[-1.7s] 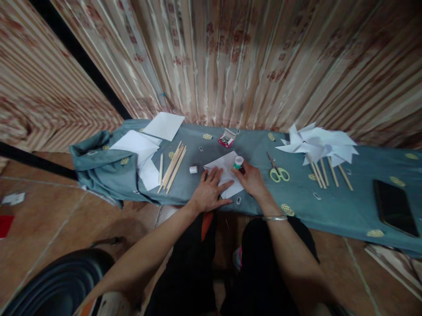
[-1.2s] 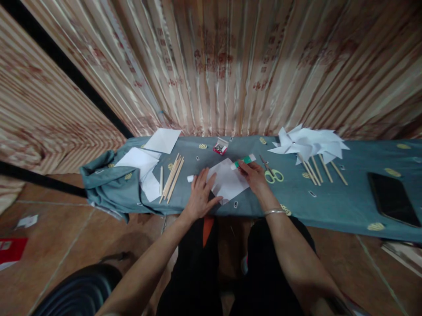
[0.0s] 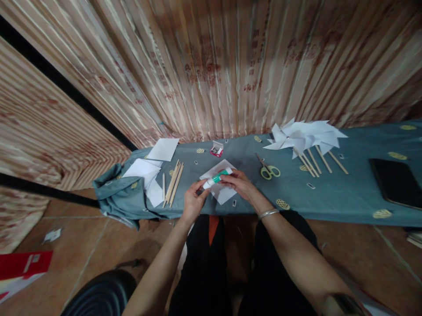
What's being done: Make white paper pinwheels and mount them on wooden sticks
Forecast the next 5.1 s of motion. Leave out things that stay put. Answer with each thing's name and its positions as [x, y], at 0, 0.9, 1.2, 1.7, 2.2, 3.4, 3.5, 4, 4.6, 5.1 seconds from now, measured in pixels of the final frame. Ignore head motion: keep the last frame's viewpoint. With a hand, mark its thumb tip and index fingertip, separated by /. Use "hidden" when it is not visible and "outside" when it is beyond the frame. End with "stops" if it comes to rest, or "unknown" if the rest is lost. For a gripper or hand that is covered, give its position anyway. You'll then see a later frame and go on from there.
green and white glue stick: [219, 176] [214, 184] [201, 177] [199, 175] [195, 169] stops
white glue stick cap: [207, 184] [205, 191] [193, 184] [190, 181] [191, 177] [190, 181] stops
left hand: [209, 189]/[208, 180] [208, 194]/[209, 187] [197, 186]/[196, 182] [206, 192]/[210, 184] [194, 181]/[198, 173] [217, 194]/[221, 193] stops
right hand: [220, 178]/[220, 175] [213, 186]/[214, 184] [223, 181]/[223, 177] [235, 184]/[229, 184] [235, 184]/[230, 185] [228, 195]/[226, 192] [226, 193]/[225, 192] [225, 191]/[226, 194] [226, 191]/[227, 193] [231, 191]/[221, 186]

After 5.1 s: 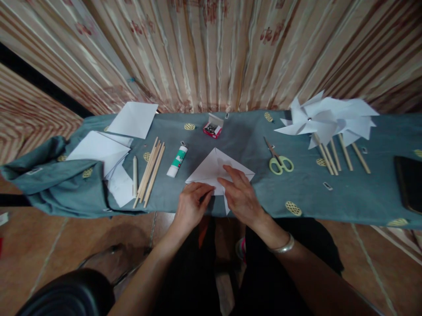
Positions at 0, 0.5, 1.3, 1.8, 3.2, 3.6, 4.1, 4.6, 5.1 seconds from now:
left hand: [212, 191]/[216, 189] [215, 196]/[216, 190] [205, 188]/[211, 185] [229, 210]/[230, 197] [226, 205]/[230, 199] [226, 205]/[231, 199] [226, 205]/[230, 199] [227, 205]/[231, 200] [226, 208]/[226, 199]
right hand: [229, 188]/[215, 181] [228, 189]/[215, 181] [245, 172]/[242, 165] [247, 185]/[244, 175] [230, 185]/[229, 188] [230, 185]/[230, 188] [230, 185]/[229, 187] [230, 187]/[220, 183] [232, 191]/[219, 184]

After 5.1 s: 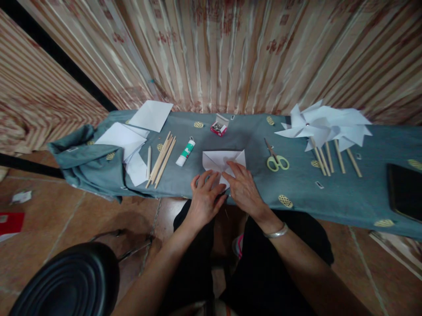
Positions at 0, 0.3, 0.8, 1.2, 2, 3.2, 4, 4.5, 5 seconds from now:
white paper square for a pinwheel: [223, 169] [222, 170] [222, 169] [224, 170] [227, 169] [232, 175] [229, 173] stops
left hand: [225, 195]/[226, 187] [224, 196]/[225, 188] [225, 195]/[225, 189] [223, 193]/[225, 189] [205, 172]/[213, 171] [227, 195]/[232, 195] [229, 197]/[234, 190] stops
right hand: [231, 181]/[220, 175] [234, 180]/[221, 173] [229, 182]/[219, 174] [242, 171]/[236, 158] [249, 173]/[245, 167] [243, 189]/[240, 188] [233, 178]/[231, 181] stops

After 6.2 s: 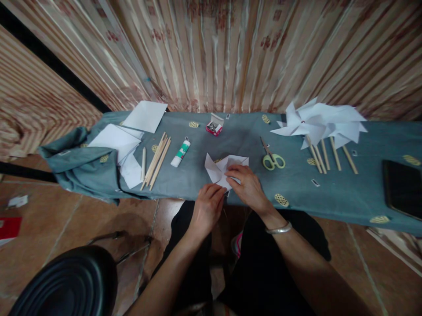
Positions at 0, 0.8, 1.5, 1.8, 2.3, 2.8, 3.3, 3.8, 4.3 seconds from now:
left hand: [225, 195]/[229, 189] [223, 197]/[228, 193] [220, 196]/[225, 194] [219, 196]/[225, 192] [221, 195]/[225, 191] [204, 185]/[211, 179] [224, 201]/[227, 195] stops
right hand: [229, 176]/[223, 175] [227, 185]/[219, 175] [227, 184]/[218, 175] [223, 183]/[217, 176] [236, 182]/[231, 164] [244, 171]/[244, 160] [248, 186]/[245, 178] [248, 188]/[238, 178] [234, 185]/[230, 184]

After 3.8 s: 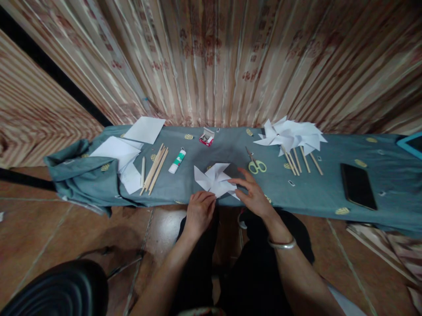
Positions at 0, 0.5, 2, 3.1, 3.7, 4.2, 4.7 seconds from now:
left hand: [215, 200]/[217, 199] [215, 201]/[218, 199] [215, 203]/[221, 196] [215, 201]/[221, 197] [215, 202]/[221, 196] [209, 207]/[214, 199] [196, 220]/[201, 213]
right hand: [237, 190]/[228, 181] [225, 188]/[221, 187] [224, 188]/[223, 191] [223, 188]/[217, 186] [222, 191]/[214, 185] [223, 192]/[213, 185] [223, 194]/[214, 183]

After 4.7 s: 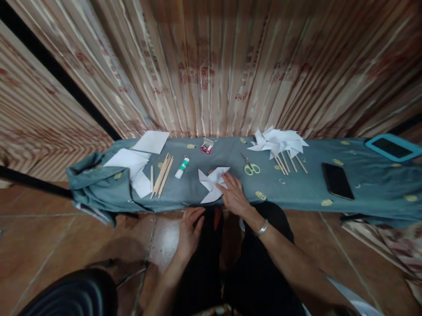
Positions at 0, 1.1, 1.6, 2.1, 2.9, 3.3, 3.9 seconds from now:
white paper square for a pinwheel: [214, 183] [211, 183] [205, 180] [205, 183] [199, 180] [196, 179] [195, 179]
left hand: [203, 216]/[207, 210] [200, 179]/[208, 181] [206, 186]/[205, 180] [208, 186]/[206, 182] [200, 182]/[197, 178] [196, 182]/[195, 179] [196, 181]/[194, 178]
right hand: [225, 194]/[216, 185] [220, 194]/[212, 184] [205, 199]/[206, 182] [206, 198]/[204, 186] [215, 186]/[212, 179] [217, 181]/[214, 178] [218, 169]/[215, 173]

